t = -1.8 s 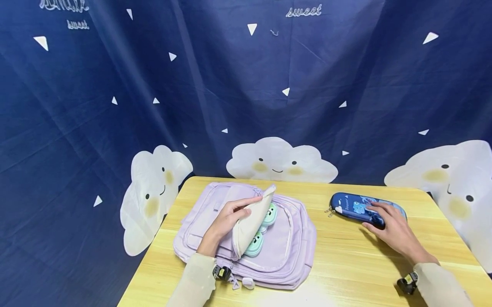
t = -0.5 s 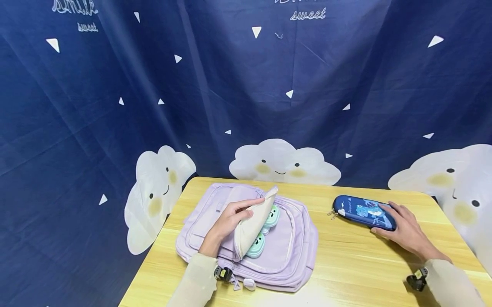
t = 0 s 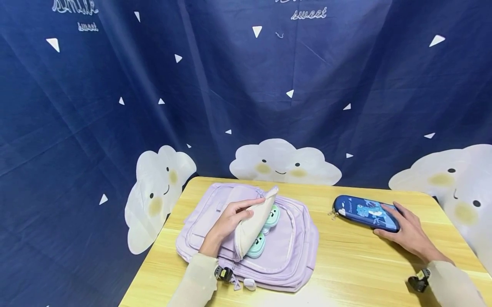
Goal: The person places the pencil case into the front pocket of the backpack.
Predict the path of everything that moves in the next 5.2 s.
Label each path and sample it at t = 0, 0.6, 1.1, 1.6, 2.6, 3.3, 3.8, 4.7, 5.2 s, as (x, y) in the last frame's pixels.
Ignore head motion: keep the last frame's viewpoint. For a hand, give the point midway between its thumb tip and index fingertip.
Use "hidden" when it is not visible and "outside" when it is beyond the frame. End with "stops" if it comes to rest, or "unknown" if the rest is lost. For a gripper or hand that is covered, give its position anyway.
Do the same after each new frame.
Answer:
blue dinosaur pencil case: (367, 213) (367, 214) (365, 216) (364, 217) (363, 220) (349, 225) (338, 229) (309, 237) (300, 241)
right hand: (380, 217) (380, 221) (379, 224) (377, 226) (377, 228) (362, 233) (350, 237) (321, 245) (312, 248)

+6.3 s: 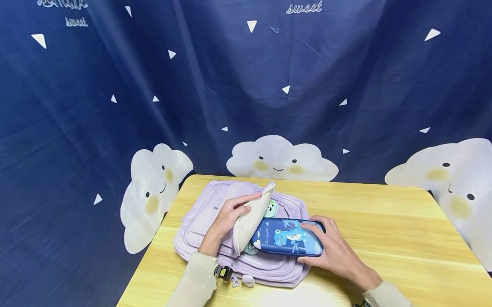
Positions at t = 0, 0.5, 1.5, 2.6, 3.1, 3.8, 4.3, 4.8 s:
blue dinosaur pencil case: (287, 237) (277, 234) (270, 232) (276, 233) (276, 233) (273, 232) (270, 231) (267, 232)
right hand: (298, 244) (287, 241) (278, 239) (299, 245) (300, 245) (293, 245) (284, 244) (277, 242)

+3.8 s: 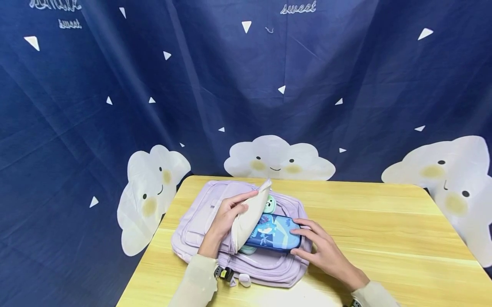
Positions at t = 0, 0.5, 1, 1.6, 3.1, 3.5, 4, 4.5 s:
blue dinosaur pencil case: (271, 232) (267, 231) (265, 231) stops
left hand: (251, 201) (250, 200) (250, 200) (251, 200) (251, 201) (252, 201) (255, 201) (263, 204)
right hand: (290, 245) (282, 244) (275, 242) (268, 240) (260, 238) (262, 238) (270, 235) (286, 227)

